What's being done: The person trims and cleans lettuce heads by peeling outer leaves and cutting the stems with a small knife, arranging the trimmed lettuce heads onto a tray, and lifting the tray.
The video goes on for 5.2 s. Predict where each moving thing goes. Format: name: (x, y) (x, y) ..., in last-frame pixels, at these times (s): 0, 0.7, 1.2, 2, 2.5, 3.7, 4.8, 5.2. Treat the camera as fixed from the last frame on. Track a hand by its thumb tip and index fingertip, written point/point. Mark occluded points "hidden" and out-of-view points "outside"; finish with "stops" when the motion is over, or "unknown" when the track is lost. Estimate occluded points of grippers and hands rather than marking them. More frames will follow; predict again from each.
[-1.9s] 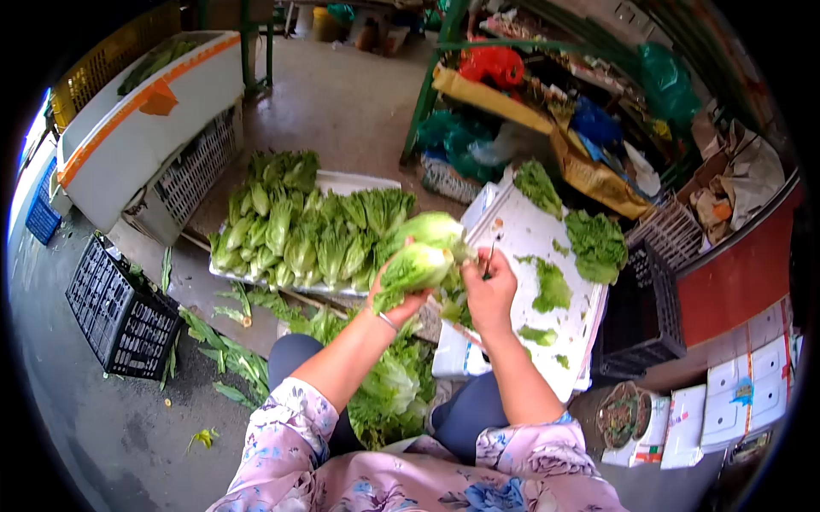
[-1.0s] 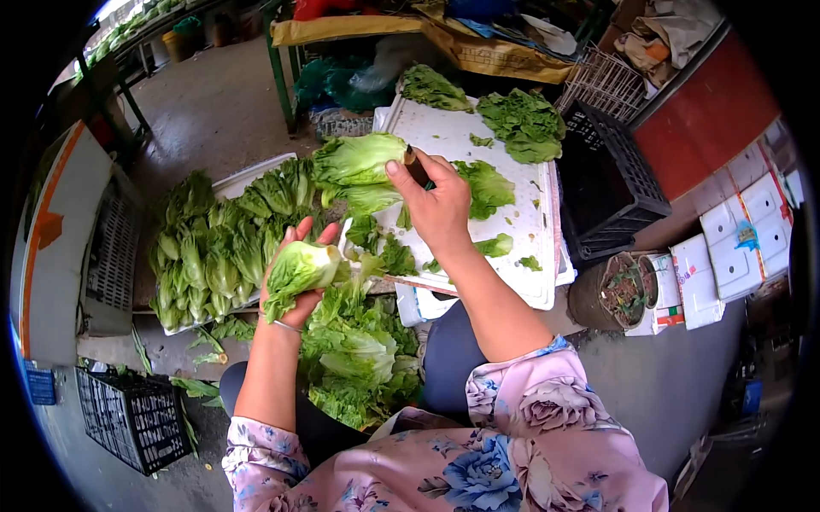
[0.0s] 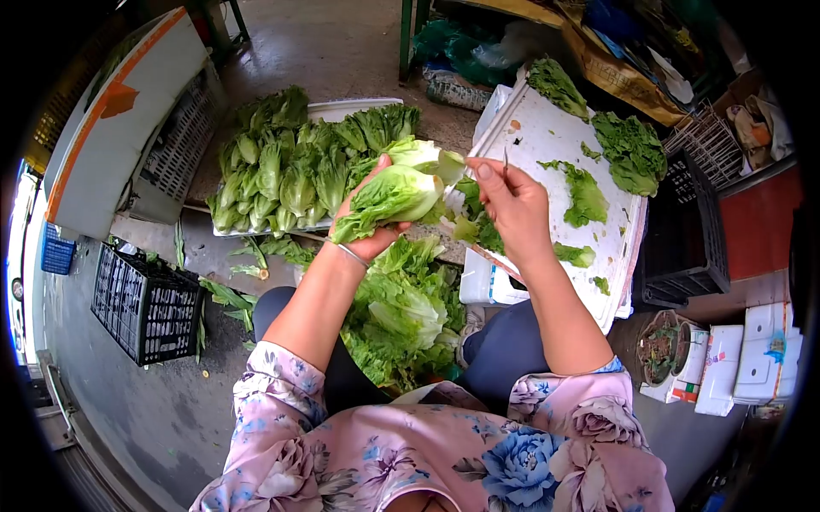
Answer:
small knife with green handle: (505, 164) (437, 190) (457, 190) (464, 233) (486, 179) hidden (506, 181) (484, 198)
small lettuce head: (388, 201) (387, 201) (399, 214) (432, 167) (445, 173) (400, 144) (419, 174) (422, 162)
pale green lettuce head: (420, 157) (387, 151) (400, 166) (390, 170) (395, 172) (347, 145) (379, 179) (375, 171)
left hand: (383, 154)/(408, 166) (367, 149)/(390, 152) (386, 153)/(392, 150) (434, 207)/(435, 175) (420, 182)/(424, 169) (354, 164)/(370, 145) (419, 190)/(418, 169) (413, 183)/(411, 167)
right hand: (479, 169)/(470, 163) (446, 204)/(430, 178) (464, 182)/(480, 139) (465, 164)/(428, 175) (438, 192)/(455, 172) (458, 208)/(465, 203) (454, 192)/(464, 178) (451, 189)/(457, 185)

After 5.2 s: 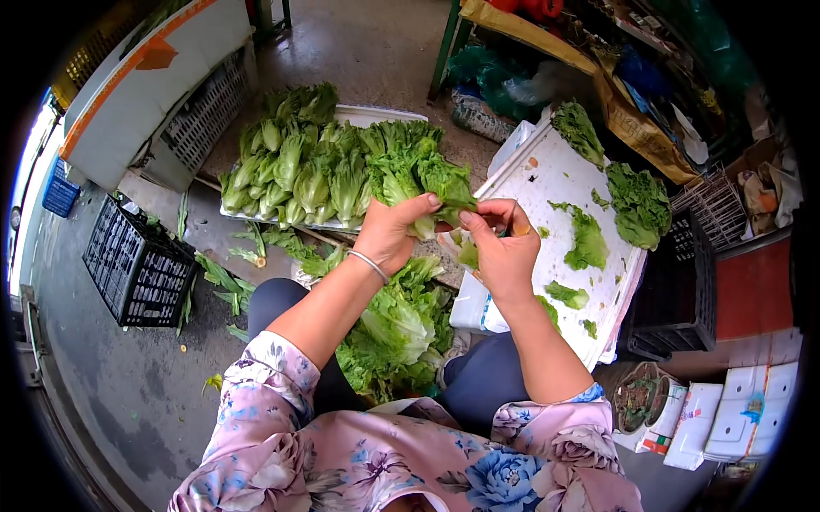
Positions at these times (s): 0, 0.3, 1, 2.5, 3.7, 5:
small lettuce head: (446, 183) (443, 190) (412, 177) (444, 183) (432, 198) (346, 106)
pale green lettuce head: (400, 183) (402, 180) (381, 180) (410, 176) (409, 184) hidden
left hand: (434, 202)/(433, 186) (423, 188)/(440, 188) (389, 160)/(409, 160) (440, 197)/(429, 170) (447, 220)/(405, 158) (323, 212)/(321, 182)
right hand: (468, 214)/(475, 211) (469, 222)/(477, 214) (435, 278)/(424, 270) (448, 226)/(471, 215) (455, 234)/(473, 196) (342, 107)/(363, 97)

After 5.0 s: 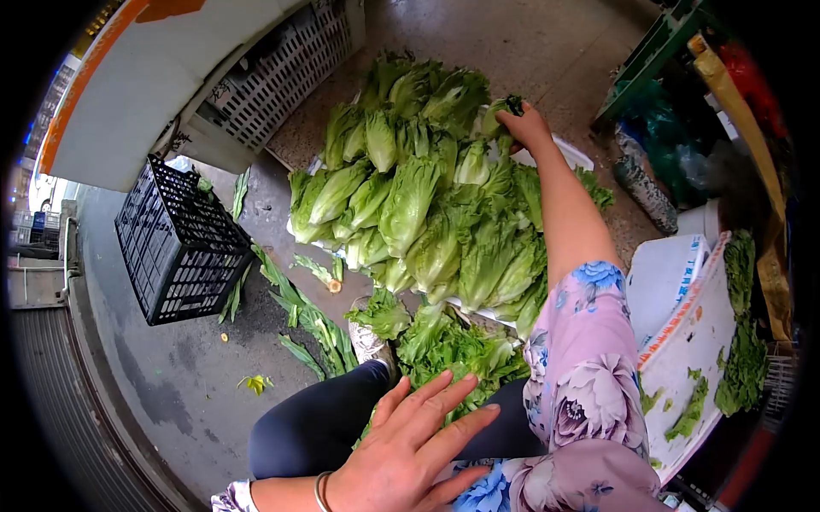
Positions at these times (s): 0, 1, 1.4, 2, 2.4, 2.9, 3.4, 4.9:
small knife with green handle: hidden (742, 319) (740, 290) (690, 423) (697, 471) outside (686, 511) (651, 477)
small lettuce head: (502, 118) (645, 256) (645, 256) hidden hidden hidden hidden hidden
large leafy lettuce head: (739, 269) (739, 269) (741, 265) (638, 409) (623, 365) (625, 445) (600, 445) (603, 445)
left hand: (490, 476)/(500, 410) (586, 467)/(608, 435) (606, 432)/(622, 400) (644, 441)/(640, 371) (585, 404)/(600, 376) (595, 411)/(606, 407) (601, 480)/(611, 449) (600, 496)/(611, 450)
right hand: (497, 117)/(523, 107) (734, 327)/(749, 321) (734, 304)/(747, 293) (677, 443)/(658, 415) (679, 487)/(679, 453) outside/(690, 493) (700, 510)/(703, 492) (618, 485)/(639, 463)

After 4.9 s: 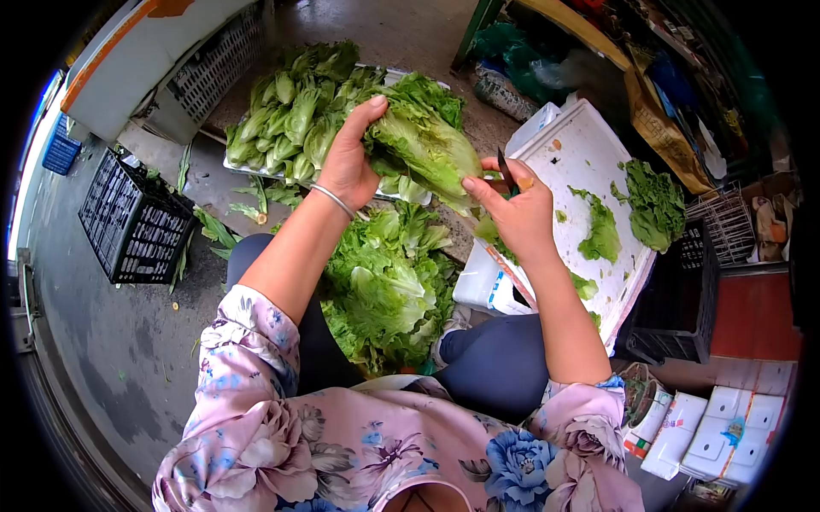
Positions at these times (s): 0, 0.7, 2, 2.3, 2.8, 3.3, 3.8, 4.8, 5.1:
small knife with green handle: (507, 175) (538, 216) (527, 183) (523, 182) (516, 182) (483, 182) (524, 182) (486, 226) (511, 178)
large leafy lettuce head: (425, 143) (405, 148) (428, 129) (418, 123) (408, 123) (421, 134) (430, 130) (428, 113) (429, 113)
left hand: (382, 97)/(393, 99) (342, 106)/(372, 103) (412, 139)/(426, 133) (388, 131)/(406, 126) (393, 142)/(409, 132) (422, 154)/(427, 143) (414, 144)/(414, 145) (403, 115)/(425, 101) (385, 140)/(425, 108)
right hand: (471, 182)/(484, 167) (513, 243)/(509, 247) (507, 170)/(508, 173) (470, 225)/(465, 227) (489, 175)/(490, 175) (468, 187)/(473, 179) (503, 175)/(501, 173) (489, 156)/(477, 169) (525, 167)/(519, 198)

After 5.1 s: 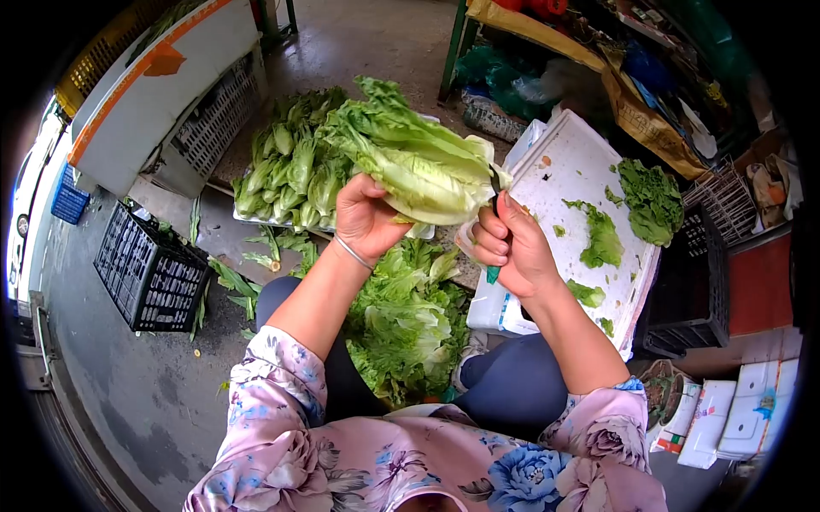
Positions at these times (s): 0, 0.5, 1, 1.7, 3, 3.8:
small knife with green handle: (495, 205) (462, 266) (425, 241) (472, 224) (491, 256) (434, 207)
large leafy lettuce head: (413, 156) (407, 225) (422, 288) (444, 272) (403, 173) (407, 182)
left hand: (376, 187)/(409, 152) (417, 243)/(437, 252) (417, 215)/(433, 227) (428, 215)/(443, 224) (399, 167)/(423, 167) (391, 164)/(443, 169)
right hand: (506, 192)/(505, 222) (458, 232)/(451, 261) (408, 250)/(416, 232) (442, 222)/(450, 220) (476, 192)/(468, 196) (429, 222)/(442, 176)

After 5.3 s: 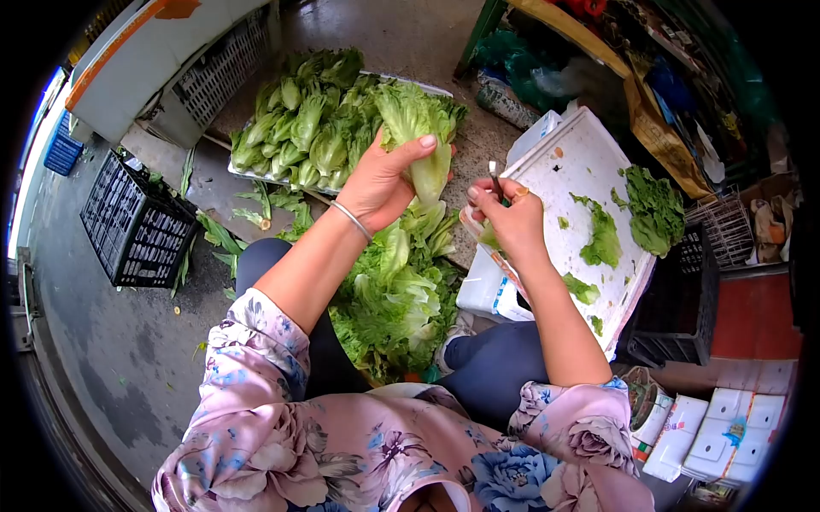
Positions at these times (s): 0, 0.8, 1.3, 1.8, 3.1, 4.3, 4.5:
small knife with green handle: (497, 188) (509, 183) (496, 192) (530, 157) (578, 117) (648, 200) (599, 197)
large leafy lettuce head: (420, 138) (469, 135) (447, 128) (465, 180) hidden hidden hidden
dark green leafy lettuce head: (653, 209) (653, 209) (653, 209) (653, 209) (653, 209) (614, 189) (526, 169)
white foam tray lid: (579, 227) (579, 227) (579, 227) (579, 227) (581, 219) (618, 219) (618, 219)
left hand: (430, 146)/(437, 125) (456, 161)/(449, 146) (441, 148)/(439, 143) (457, 205)/(452, 177) (429, 190)/(431, 181) (459, 195)/(459, 189) (461, 150)/(474, 163)
right hand: (465, 201)/(469, 199) (486, 177)/(482, 176) (480, 202)/(485, 203) (526, 163)/(531, 148) (571, 115)/(570, 113) (637, 202)/(646, 193) (580, 201)/(594, 172)

